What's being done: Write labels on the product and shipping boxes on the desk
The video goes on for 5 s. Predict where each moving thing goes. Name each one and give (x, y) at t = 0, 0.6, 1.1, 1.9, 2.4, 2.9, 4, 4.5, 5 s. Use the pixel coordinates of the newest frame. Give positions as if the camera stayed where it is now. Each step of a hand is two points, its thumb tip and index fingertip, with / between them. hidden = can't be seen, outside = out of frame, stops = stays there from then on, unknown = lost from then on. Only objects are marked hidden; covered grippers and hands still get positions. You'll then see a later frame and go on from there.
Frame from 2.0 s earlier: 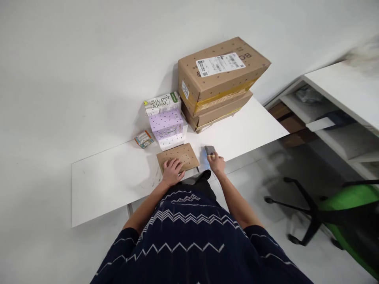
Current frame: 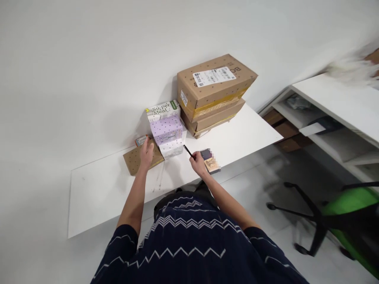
black pen: (189, 152) (194, 146) (210, 172) (199, 164) (198, 163) (201, 165) (198, 161) (198, 155) (203, 158)
purple dotted box: (166, 129) (169, 136) (188, 168) (181, 163) (181, 163) (184, 171) (183, 171) (183, 165) (182, 164)
left hand: (153, 144)/(148, 137) (163, 153)/(152, 140) (181, 179)/(177, 166) (174, 169)/(165, 160) (177, 167)/(171, 158) (172, 165)/(174, 168) (169, 164)/(171, 169) (172, 168)/(171, 167) (172, 166)/(169, 163)
right hand: (191, 157)/(191, 156) (186, 148)/(184, 140) (199, 174)/(198, 172) (190, 165)/(190, 163) (190, 165)/(190, 162) (193, 168)/(192, 165) (194, 163)/(192, 164) (194, 158)/(192, 156) (198, 162)/(196, 160)

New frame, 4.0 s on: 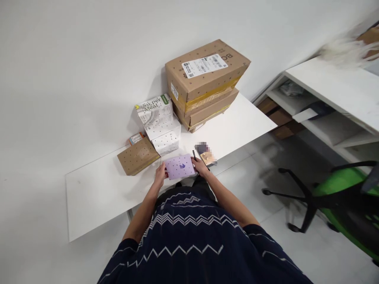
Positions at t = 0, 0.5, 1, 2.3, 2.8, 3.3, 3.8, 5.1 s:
black pen: (194, 155) (193, 150) (199, 153) (194, 152) (204, 151) (198, 155) (193, 155) (198, 153)
purple dotted box: (179, 166) (179, 160) (179, 160) (181, 157) (177, 156) stops
left hand: (165, 161)/(168, 166) (169, 164)/(167, 163) (168, 163)/(165, 159) (183, 165)/(177, 155) (178, 164)/(174, 155) (178, 165)/(184, 158) stops
right hand: (190, 158)/(188, 159) (190, 153)/(188, 151) (194, 156)/(192, 154) (188, 153)/(186, 155) (203, 145)/(197, 150) (186, 151)/(188, 152) (182, 152)/(183, 153) (194, 157)/(194, 159)

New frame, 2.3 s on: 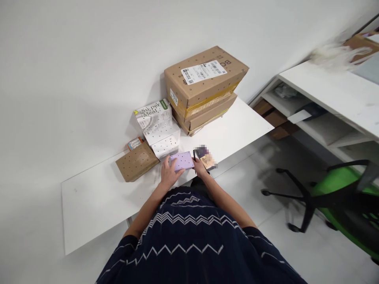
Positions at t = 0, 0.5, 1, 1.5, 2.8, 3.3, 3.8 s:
black pen: (194, 156) (204, 156) (199, 161) (192, 160) (197, 157) (187, 164) (187, 164)
left hand: (183, 170)/(176, 159) (178, 169)/(174, 160) (178, 170)/(184, 163) stops
right hand: (187, 157)/(186, 160) (203, 149)/(197, 154) (186, 156)/(188, 157) (182, 157)/(182, 158) (194, 162)/(194, 163) (196, 160)/(200, 157) (201, 160)/(207, 155)

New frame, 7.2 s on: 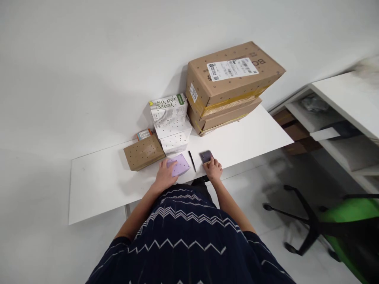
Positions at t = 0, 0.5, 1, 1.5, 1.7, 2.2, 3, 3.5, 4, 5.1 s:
purple dotted box: (178, 166) (130, 137) (134, 132) (131, 135) (133, 143) stops
small white Super Meal box: (174, 143) (174, 143) (174, 143) (174, 143) (174, 143) (175, 143) (178, 157) (179, 163) stops
left hand: (176, 175)/(176, 162) (134, 149)/(126, 135) (138, 142)/(130, 129) (132, 142)/(126, 129) (132, 151)/(125, 135) (167, 151)/(165, 144) (165, 162)/(167, 164) (170, 164)/(169, 165) (174, 177)/(171, 163) (164, 163)/(164, 162)
right hand: (205, 164)/(212, 157) (205, 165)/(211, 158) (206, 166)/(211, 158) (208, 165)/(214, 160) (209, 163)/(215, 158) (185, 149)/(188, 142) (195, 156)/(194, 164) unknown

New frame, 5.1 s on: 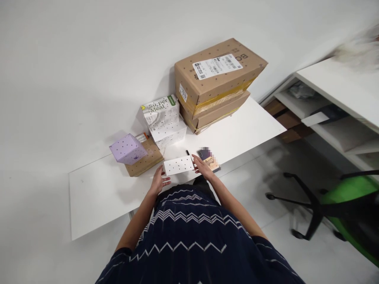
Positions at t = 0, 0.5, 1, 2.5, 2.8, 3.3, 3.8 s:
black pen: (188, 154) (188, 154) (188, 154) (193, 152) (190, 154) (188, 154) (197, 151)
small white Super Meal box: (179, 166) (179, 167) (179, 165) (181, 157) stops
left hand: (163, 166)/(164, 165) (168, 166)/(166, 162) (173, 170)/(169, 166) (187, 173)/(186, 162) stops

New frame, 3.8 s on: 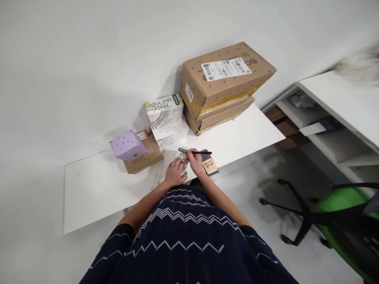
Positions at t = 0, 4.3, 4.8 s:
smartphone: (208, 163) (189, 164) (211, 162)
black pen: (201, 152) hidden (186, 158)
small white Super Meal box: (181, 158) hidden (168, 165)
left hand: (185, 172)/(185, 163) (184, 170)/(185, 162) (162, 179)/(165, 162)
right hand: (189, 151)/(188, 153) (196, 158)/(181, 159) (216, 159)/(209, 159)

